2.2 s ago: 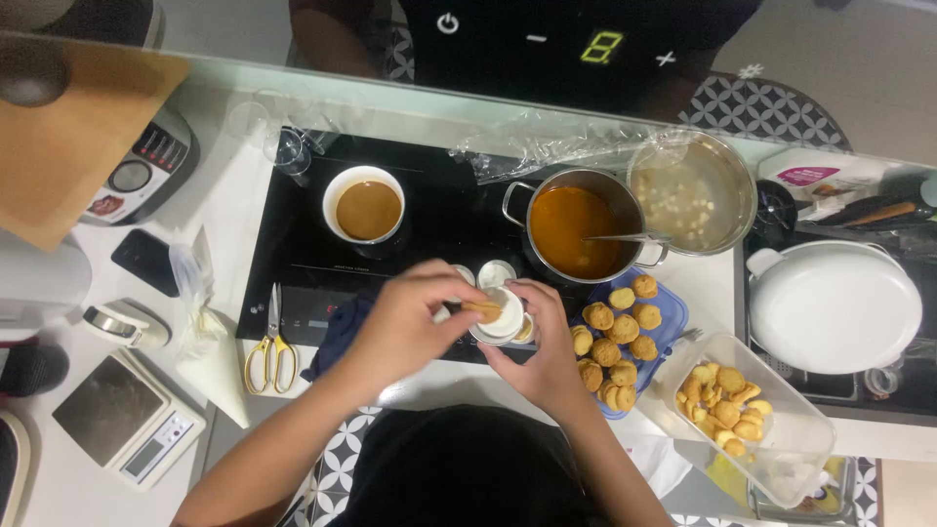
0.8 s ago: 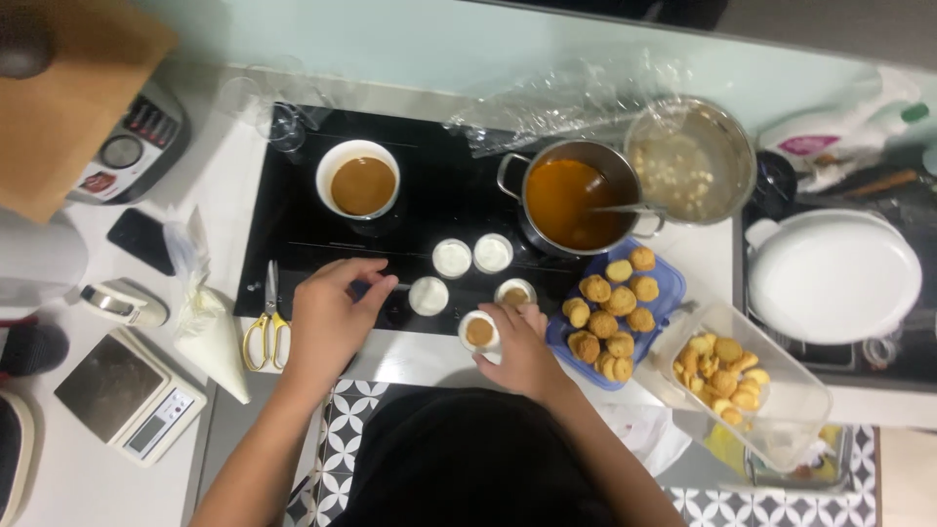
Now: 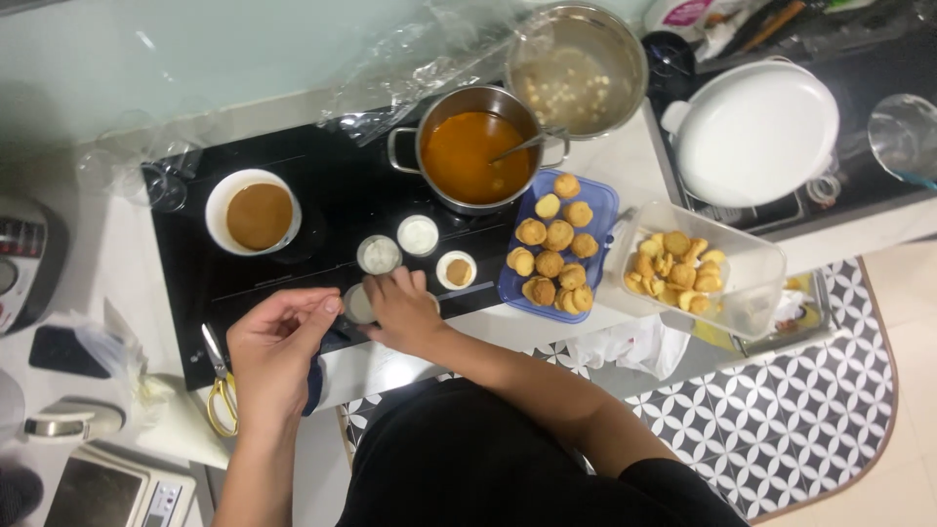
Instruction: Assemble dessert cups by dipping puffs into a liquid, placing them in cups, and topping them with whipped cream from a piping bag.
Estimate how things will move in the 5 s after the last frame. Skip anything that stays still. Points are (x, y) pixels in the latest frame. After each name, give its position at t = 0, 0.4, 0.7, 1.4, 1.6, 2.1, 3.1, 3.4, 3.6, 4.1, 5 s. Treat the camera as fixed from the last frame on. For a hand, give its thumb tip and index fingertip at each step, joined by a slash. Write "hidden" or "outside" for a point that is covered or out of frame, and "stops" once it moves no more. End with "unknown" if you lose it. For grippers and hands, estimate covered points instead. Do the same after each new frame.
small clear cup of cream: (363, 303) (525, 327) (697, 290) (604, 261) (566, 263) (485, 272) (486, 257) (475, 260) (470, 262) (466, 265) (406, 261)
round golden puff: hidden hidden hidden (537, 285) (515, 281) (391, 245) (294, 198) (248, 187) (209, 169) (290, 210) (278, 211)
left hand: (335, 306)/(330, 291) (444, 272)/(446, 265) (545, 309)/(534, 292) (524, 293)/(527, 280) (507, 289)/(514, 271) (386, 257)/(386, 250) (291, 195)/(284, 200) (247, 183)/(243, 187) (212, 173)/(206, 174) (286, 210)/(276, 208) (270, 214)/(275, 222)
right hand: (362, 333)/(367, 280) (502, 364)/(522, 304) (649, 319)/(712, 280) (571, 295)/(566, 255) (536, 301)/(525, 256) (484, 297)/(476, 245) (492, 285)/(501, 222) (483, 290)/(493, 227) (478, 291)/(488, 226) (471, 294)/(479, 231) (420, 295)/(427, 227)

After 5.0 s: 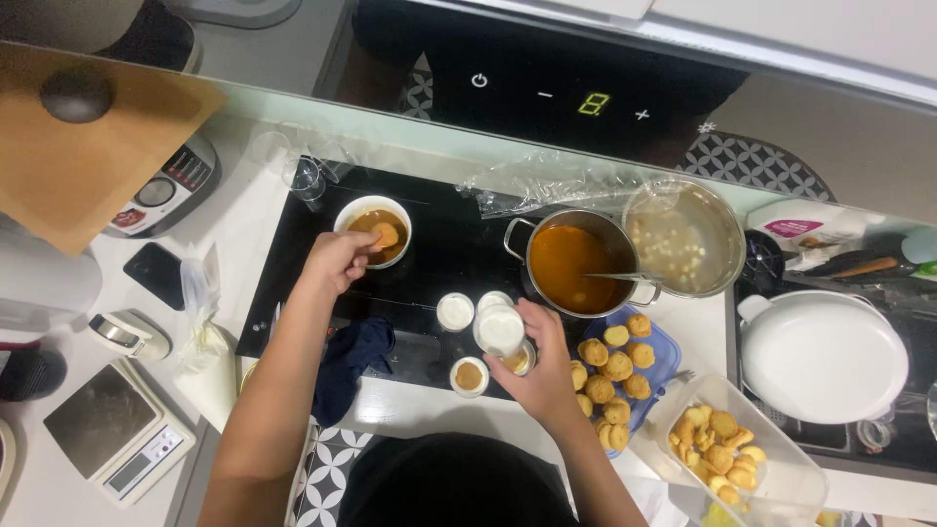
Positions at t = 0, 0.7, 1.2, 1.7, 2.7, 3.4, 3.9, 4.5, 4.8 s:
small clear cup of cream: (499, 329) (479, 342) (471, 347) (425, 381) hidden (422, 373) stops
small clear cup of cream: (455, 310) (455, 310) (455, 310) (455, 310) (567, 349) (716, 452) (709, 421) (696, 415) (686, 409)
round golden puff: (382, 236) (474, 342) (469, 345) (427, 382) hidden (424, 373) stops
round golden puff: hidden hidden hidden hidden hidden hidden (586, 417) (585, 413) (452, 258)
left hand: (375, 236)/(375, 243) (467, 346)/(465, 339) (462, 349)/(457, 335) (399, 352)/(393, 344) (472, 346)/(477, 335) (572, 414)/(572, 398) (583, 424)/(580, 412) (569, 420)/(590, 405) (447, 265)/(445, 262)
right hand: (487, 362)/(521, 305) (461, 376)/(493, 312) (454, 383)/(480, 318) (422, 408)/(421, 349) (546, 371)/(585, 322) (687, 466)/(744, 433) (682, 438)/(736, 402) (668, 433)/(722, 399) (658, 429)/(712, 391)

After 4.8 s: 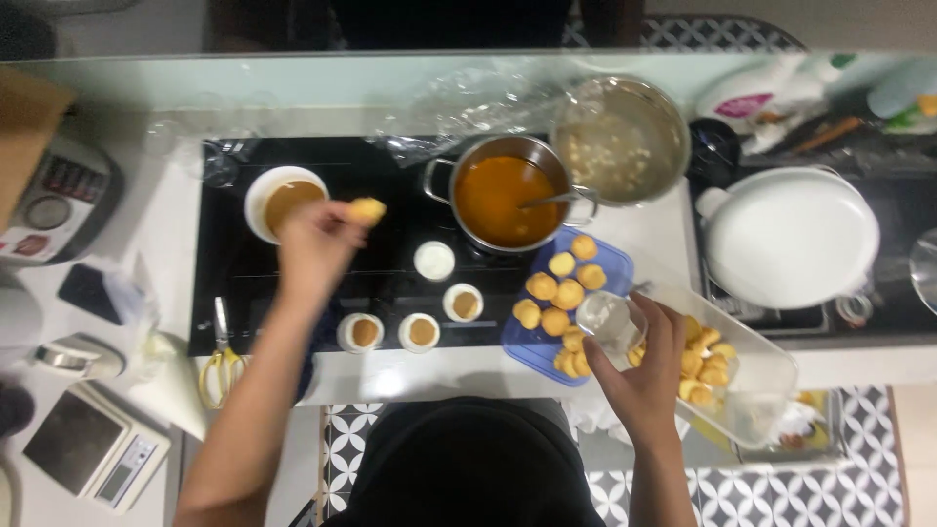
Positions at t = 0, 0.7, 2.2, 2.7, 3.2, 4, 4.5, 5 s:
small clear cup of cream: (609, 319) (547, 300) (415, 283) (394, 293) stops
small clear cup of cream: (433, 261) (433, 261) (433, 261) (433, 261) (433, 261) (438, 253) (666, 321) (679, 368)
round golden puff: (366, 212) hidden (343, 234) (397, 298) (385, 291) (395, 288) stops
left hand: (362, 221)/(360, 218) (328, 227)/(307, 216) (331, 242)/(333, 231) (397, 305)/(398, 290) (354, 293)/(347, 294) (367, 283)/(355, 281) (567, 330)/(558, 317) (552, 327)/(554, 309)
right hand: (588, 344)/(633, 296) (535, 326)/(577, 276) (415, 319)/(434, 244) (394, 332)/(402, 256) (389, 319)/(383, 256) (451, 282)/(432, 243) (638, 342)/(675, 289) (651, 386)/(689, 343)

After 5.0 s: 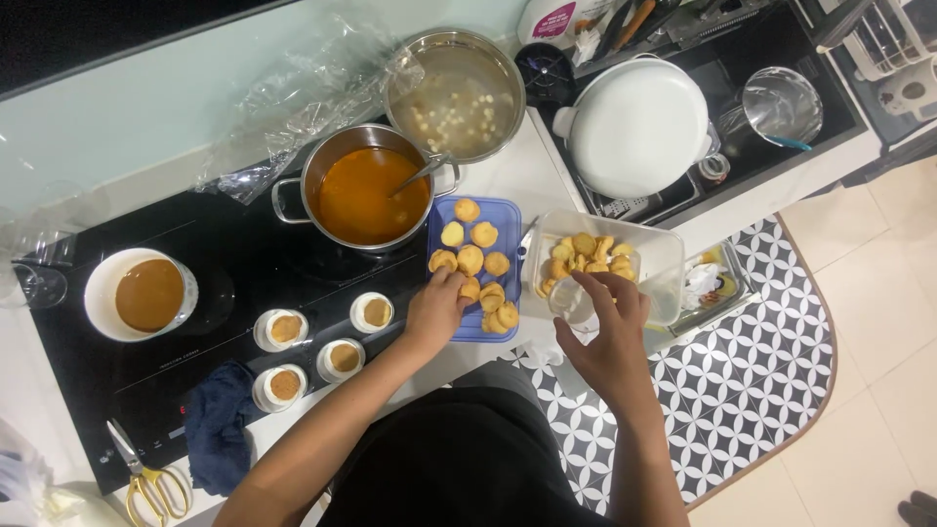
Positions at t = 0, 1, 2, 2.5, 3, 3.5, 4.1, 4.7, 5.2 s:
small clear cup of cream: (574, 300) (561, 291) (471, 299) (456, 304) (432, 308) (432, 309) (361, 328) (275, 363) (290, 358)
round golden puff: (468, 290) (475, 290) (206, 296) (199, 280) (207, 283) (204, 283) (177, 296) (292, 351) (295, 356)
left hand: (469, 301)/(464, 284) (475, 306)/(470, 289) (208, 297)/(181, 296) (201, 288)/(186, 286) (219, 292)/(204, 283) (214, 291)/(199, 284) (185, 294)/(173, 289) (302, 357)/(300, 340) (296, 364)/(280, 349)
right hand: (560, 324)/(573, 273) (550, 318)/(561, 266) (485, 317)/(483, 267) (472, 319)/(471, 270) (452, 322)/(446, 274) (449, 326)/(443, 275) (379, 348)/(371, 286) (311, 387)/(289, 316) (321, 388)/(290, 318)

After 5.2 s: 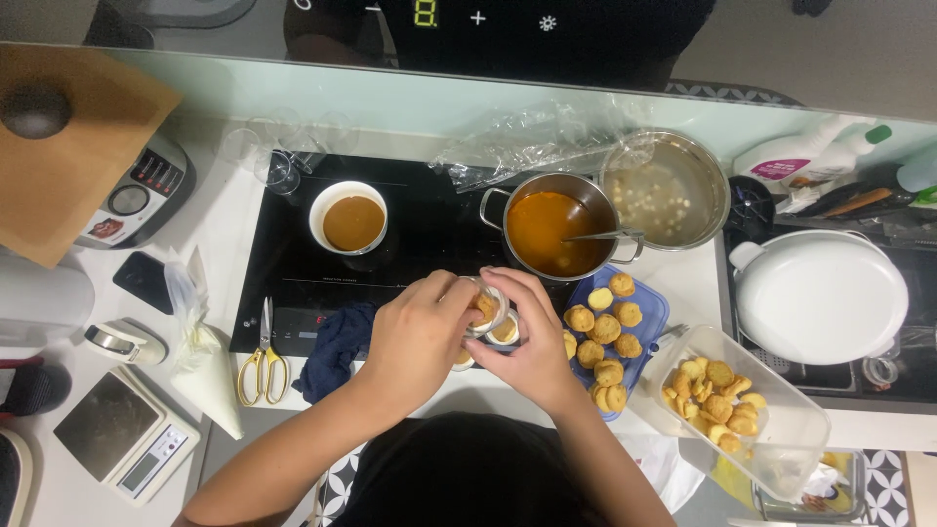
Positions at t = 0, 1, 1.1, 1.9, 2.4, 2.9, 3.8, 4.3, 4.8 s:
small clear cup of cream: (483, 306) (461, 310) (465, 304) (479, 285) stops
round golden puff: (483, 307) (459, 310) (465, 304) (480, 287) stops
piping bag of whipped cream: (204, 363) (204, 363) (204, 363) (204, 363) (180, 353) (319, 358) (416, 333) (489, 385) (478, 405)
left hand: (473, 314)/(474, 296) (387, 283)/(386, 269) (338, 295)/(337, 278) (342, 354)/(336, 322) (216, 345)/(167, 344) (319, 311)/(337, 297) (508, 362)/(515, 364) (537, 381)/(527, 368) (491, 391)/(507, 362)
right hand: (467, 345)/(485, 277) (450, 343)/(462, 279) (455, 330)/(466, 275) (476, 302)/(486, 262) (461, 324)/(467, 294) (352, 397)/(364, 302) (625, 254)/(569, 304) (679, 254)/(637, 336) (840, 335)/(711, 353)

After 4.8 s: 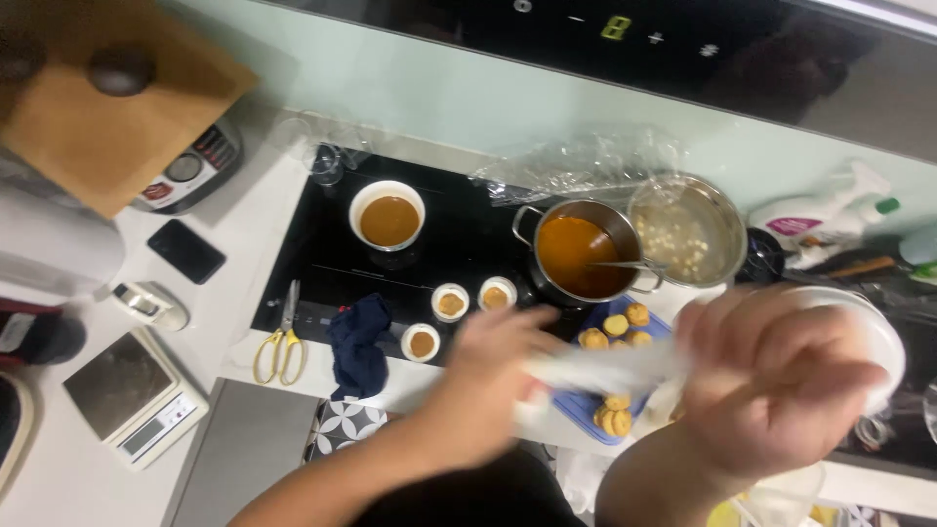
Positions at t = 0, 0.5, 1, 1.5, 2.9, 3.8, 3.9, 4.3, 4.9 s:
small clear cup of cream with a puff: hidden (522, 336) (527, 338) (512, 339) (533, 361) (523, 375) (521, 375) (525, 376) (536, 391)
piping bag of whipped cream: (534, 392) (340, 355) (316, 380) (281, 390) (397, 361) (408, 345) (408, 344) (413, 338) (397, 408)
left hand: (536, 386)/(555, 359) (315, 327)/(337, 345) (323, 352)/(346, 339) outside/(116, 422) (53, 321)/(248, 412) (101, 228)/(247, 343) (99, 222)/(247, 349) (133, 205)/(255, 323) (61, 440)/(167, 461)
right hand: (895, 352)/(764, 364) (514, 371)/(533, 312) (515, 356)/(530, 313) (503, 385)/(535, 303) (546, 422)/(557, 316) (594, 360)/(512, 314) (601, 370)/(507, 317) (591, 348)/(494, 333) (599, 356)/(504, 337)

